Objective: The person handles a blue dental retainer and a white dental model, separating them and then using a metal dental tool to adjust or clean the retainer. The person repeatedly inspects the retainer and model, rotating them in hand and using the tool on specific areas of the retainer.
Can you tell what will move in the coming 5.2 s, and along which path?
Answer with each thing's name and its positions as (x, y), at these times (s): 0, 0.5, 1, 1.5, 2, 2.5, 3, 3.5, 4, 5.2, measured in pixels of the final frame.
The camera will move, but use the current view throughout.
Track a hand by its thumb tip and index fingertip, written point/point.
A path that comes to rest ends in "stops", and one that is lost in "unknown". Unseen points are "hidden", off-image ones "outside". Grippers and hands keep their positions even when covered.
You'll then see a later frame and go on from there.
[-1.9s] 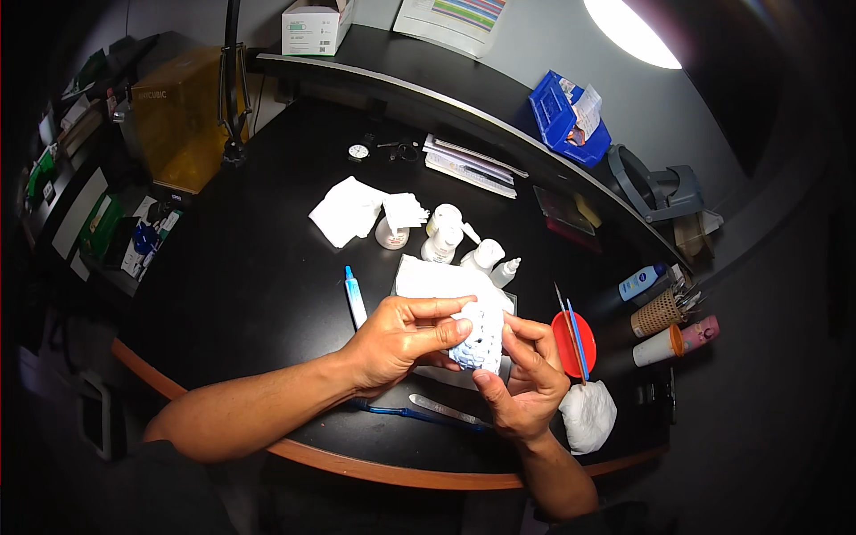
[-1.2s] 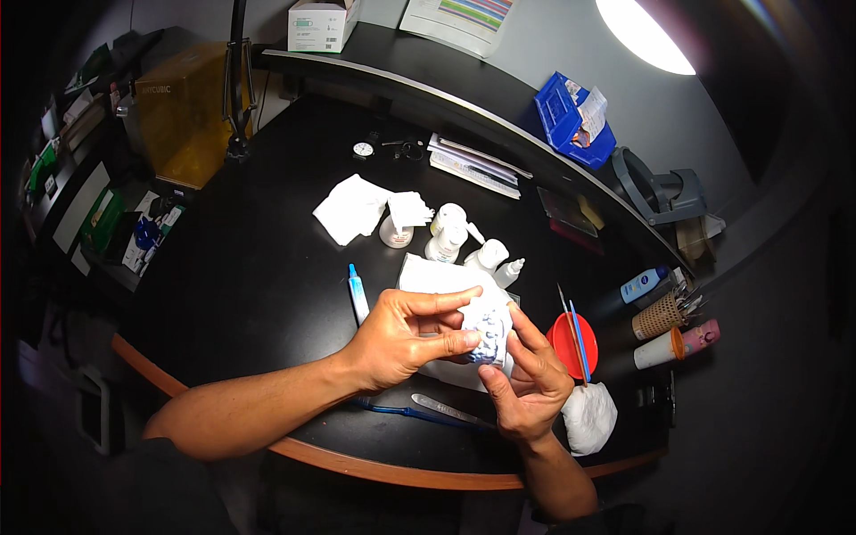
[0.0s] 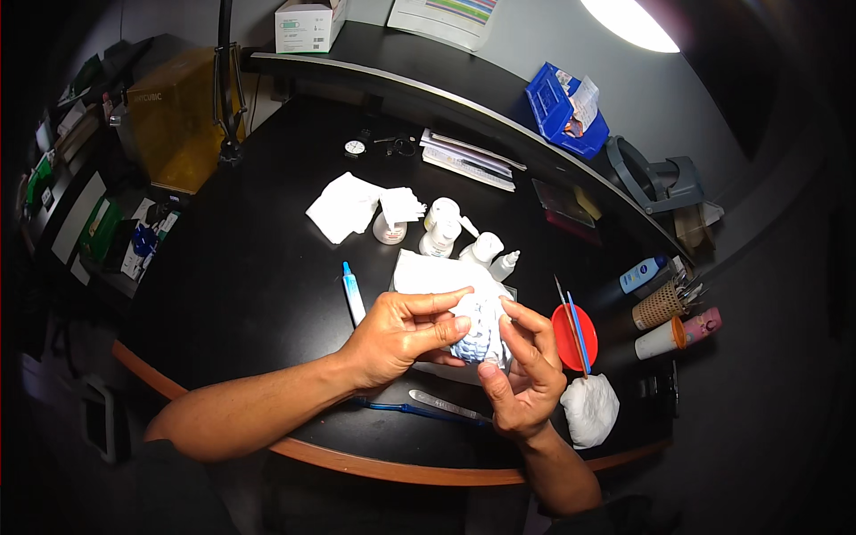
left hand: (467, 324)/(477, 293) (462, 327)/(475, 295) (465, 333)/(473, 287) (467, 342)/(476, 289) (466, 330)/(473, 289) (467, 332)/(474, 282) (473, 317)/(487, 294) (474, 316)/(490, 298) (475, 323)/(486, 298) (466, 320)/(476, 294)
right hand: (484, 365)/(499, 321) (478, 371)/(489, 329) (485, 366)/(498, 322) (491, 369)/(504, 323) (482, 363)/(495, 320) (485, 363)/(501, 319) (481, 373)/(507, 325) (478, 374)/(507, 327) (473, 375)/(502, 337) (467, 367)/(493, 329)

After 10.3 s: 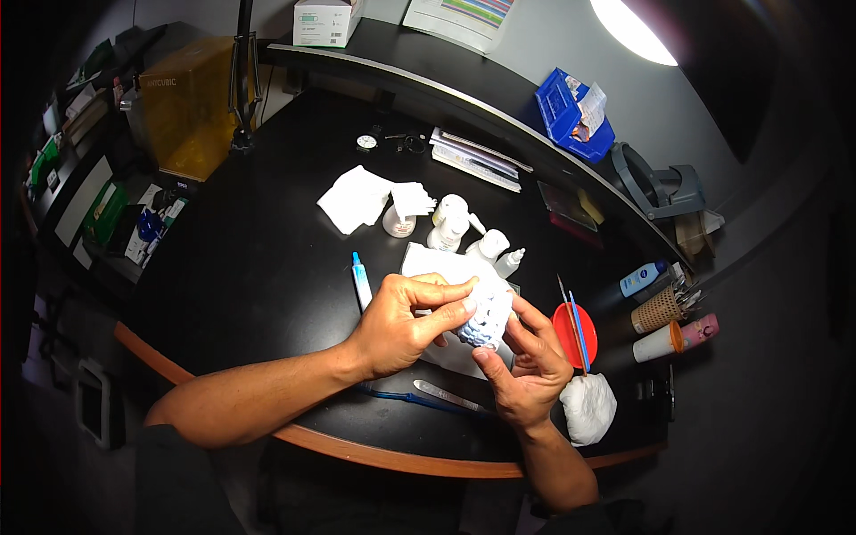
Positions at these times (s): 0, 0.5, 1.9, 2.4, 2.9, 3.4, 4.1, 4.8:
blue and white dental model half with pale teeth: (477, 313) (477, 316) (486, 314) (479, 317) (477, 318) (482, 318) (477, 318) (454, 325)
left hand: (472, 310)/(482, 289) (478, 316)/(485, 294) (478, 333)/(491, 291) (476, 319)/(487, 292) (477, 318)/(488, 292) (475, 326)/(488, 290) (469, 328)/(479, 288) (468, 352)/(463, 293)
right hand: (473, 357)/(502, 320) (476, 357)/(505, 316) (481, 355)/(511, 323) (471, 364)/(505, 322) (469, 364)/(503, 323) (471, 362)/(508, 325) (458, 363)/(497, 330) (446, 361)/(479, 337)

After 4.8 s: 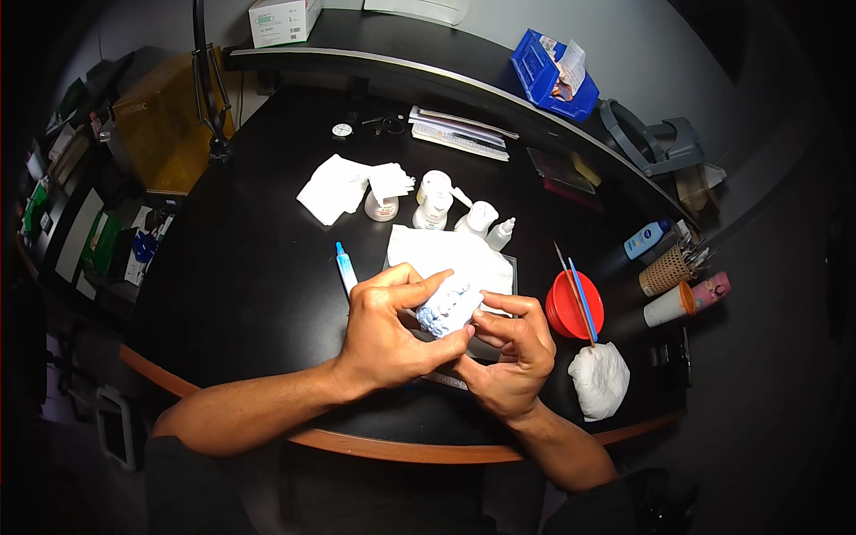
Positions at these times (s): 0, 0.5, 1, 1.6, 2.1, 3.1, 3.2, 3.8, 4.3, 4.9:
blue and white dental model half with pale teeth: (447, 306) (438, 298) (419, 260) (417, 272) (440, 309) (429, 307) stops
left hand: (464, 333)/(454, 272) (448, 320)/(448, 271) (425, 282)/(424, 225) (420, 289)/(431, 235) (440, 326)/(458, 271) (428, 323)/(444, 269) stops
right hand: (444, 344)/(474, 317) (451, 345)/(467, 313) (493, 314)/(492, 303) (430, 379)/(426, 371) (434, 379)/(430, 372) (426, 380)/(436, 372) stops

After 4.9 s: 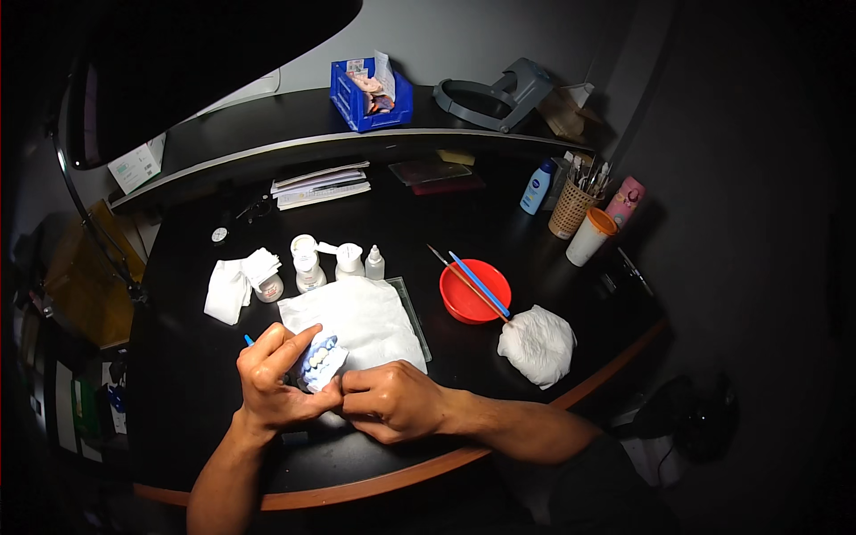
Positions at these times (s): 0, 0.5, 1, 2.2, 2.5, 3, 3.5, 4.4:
blue and white dental model half with pale teeth: (322, 362) (324, 363) (330, 362) (326, 341) (329, 342) (342, 332) (348, 327) (350, 334)
blue and white opposing dental model half: hidden hidden hidden (356, 349) (353, 370) (358, 328) (365, 321) (364, 328)
left hand: (330, 376)/(318, 328) (330, 376)/(318, 324) (334, 376)/(323, 325) (344, 357)/(322, 316) (346, 353)/(334, 322) (332, 338)/(334, 308) (347, 349)/(334, 309) (340, 342)/(341, 318)
right hand: (358, 421)/(356, 412) (356, 417)/(357, 412) (357, 415)/(362, 411) (357, 377)/(356, 326) (343, 394)/(340, 329) (370, 361)/(359, 312) (381, 355)/(365, 306) (373, 360)/(362, 307)

